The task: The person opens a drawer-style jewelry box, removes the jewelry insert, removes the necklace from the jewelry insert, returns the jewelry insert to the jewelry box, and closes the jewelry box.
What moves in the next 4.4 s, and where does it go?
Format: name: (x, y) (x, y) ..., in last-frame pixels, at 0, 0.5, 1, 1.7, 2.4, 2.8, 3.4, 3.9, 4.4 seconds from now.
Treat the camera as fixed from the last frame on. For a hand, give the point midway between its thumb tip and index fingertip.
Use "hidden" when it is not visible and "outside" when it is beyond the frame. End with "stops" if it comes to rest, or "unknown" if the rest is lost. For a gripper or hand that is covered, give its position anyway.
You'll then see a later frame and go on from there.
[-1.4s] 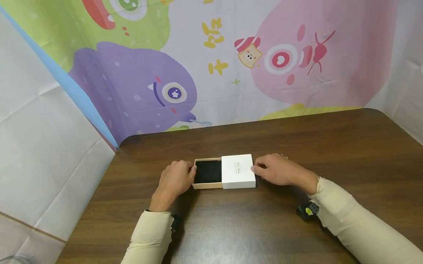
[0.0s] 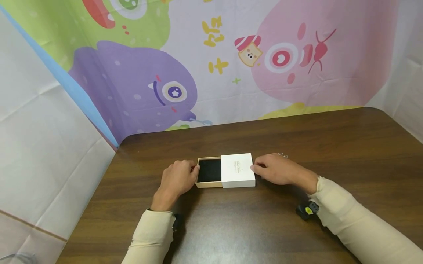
left hand: (196, 169) (198, 169) (199, 170) (201, 170) (203, 172) (202, 172) (204, 170) (204, 173) (209, 171)

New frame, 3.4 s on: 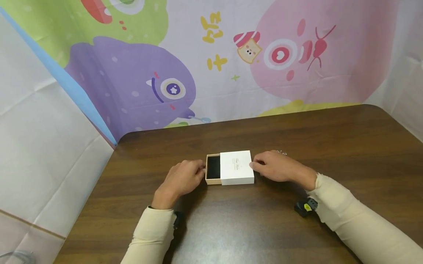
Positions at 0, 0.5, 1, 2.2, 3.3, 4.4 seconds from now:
left hand: (203, 168) (203, 170) (208, 169) (211, 170) (214, 172) (214, 174)

